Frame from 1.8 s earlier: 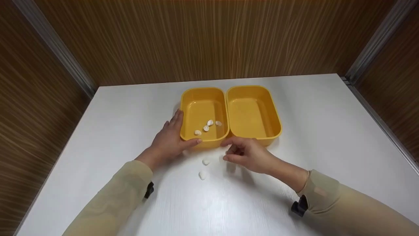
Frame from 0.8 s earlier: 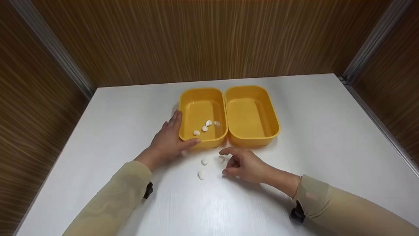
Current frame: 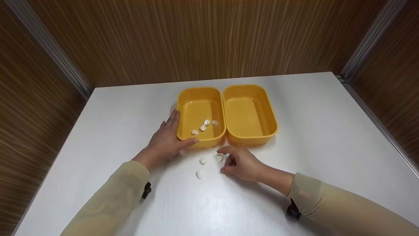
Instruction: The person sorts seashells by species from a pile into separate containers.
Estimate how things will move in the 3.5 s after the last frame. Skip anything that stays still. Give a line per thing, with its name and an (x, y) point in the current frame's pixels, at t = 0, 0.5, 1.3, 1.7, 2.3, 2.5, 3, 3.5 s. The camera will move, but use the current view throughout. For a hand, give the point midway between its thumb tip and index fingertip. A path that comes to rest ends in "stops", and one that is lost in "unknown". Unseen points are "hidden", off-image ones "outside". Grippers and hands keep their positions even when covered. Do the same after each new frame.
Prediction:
white seashell: (219, 158) (219, 159) (221, 164) (220, 165) (221, 166) (221, 168) (220, 170) (221, 172)
right hand: (223, 161) (223, 162) (226, 166) (225, 166) (225, 167) (226, 168) stops

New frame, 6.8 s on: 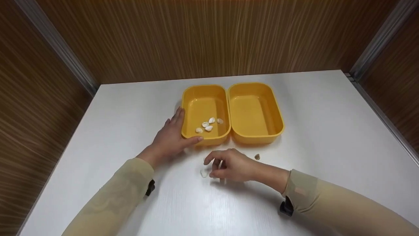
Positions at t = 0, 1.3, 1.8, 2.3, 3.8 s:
white seashell: (204, 173) (204, 173) (206, 178) (208, 178) (211, 179)
right hand: (212, 169) (209, 175) (211, 178) (212, 178) (216, 178)

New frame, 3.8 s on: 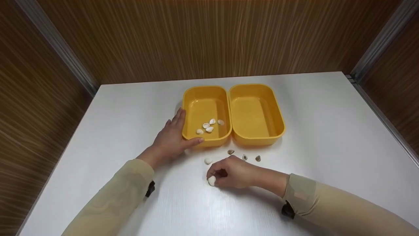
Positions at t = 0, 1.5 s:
white seashell: (211, 180) (218, 120)
right hand: (216, 179) (221, 120)

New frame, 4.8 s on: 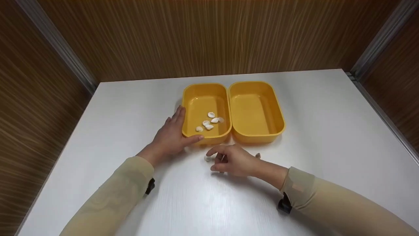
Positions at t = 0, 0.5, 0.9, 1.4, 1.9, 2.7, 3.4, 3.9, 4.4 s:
white seashell: (208, 158) (208, 158) (208, 158) (210, 163) (210, 163) (211, 165) (211, 166) (212, 167) (214, 150)
right hand: (213, 162) (212, 161) (212, 161) (212, 164) (214, 164) (215, 165) (215, 166) (216, 167) (217, 150)

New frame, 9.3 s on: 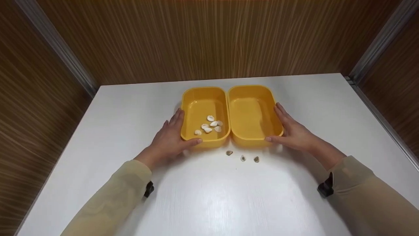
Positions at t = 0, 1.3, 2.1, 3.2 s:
small brown seashell: (229, 153) (229, 153) (229, 153) (228, 162)
left hand: (195, 123) (238, 165) (237, 158) (232, 162)

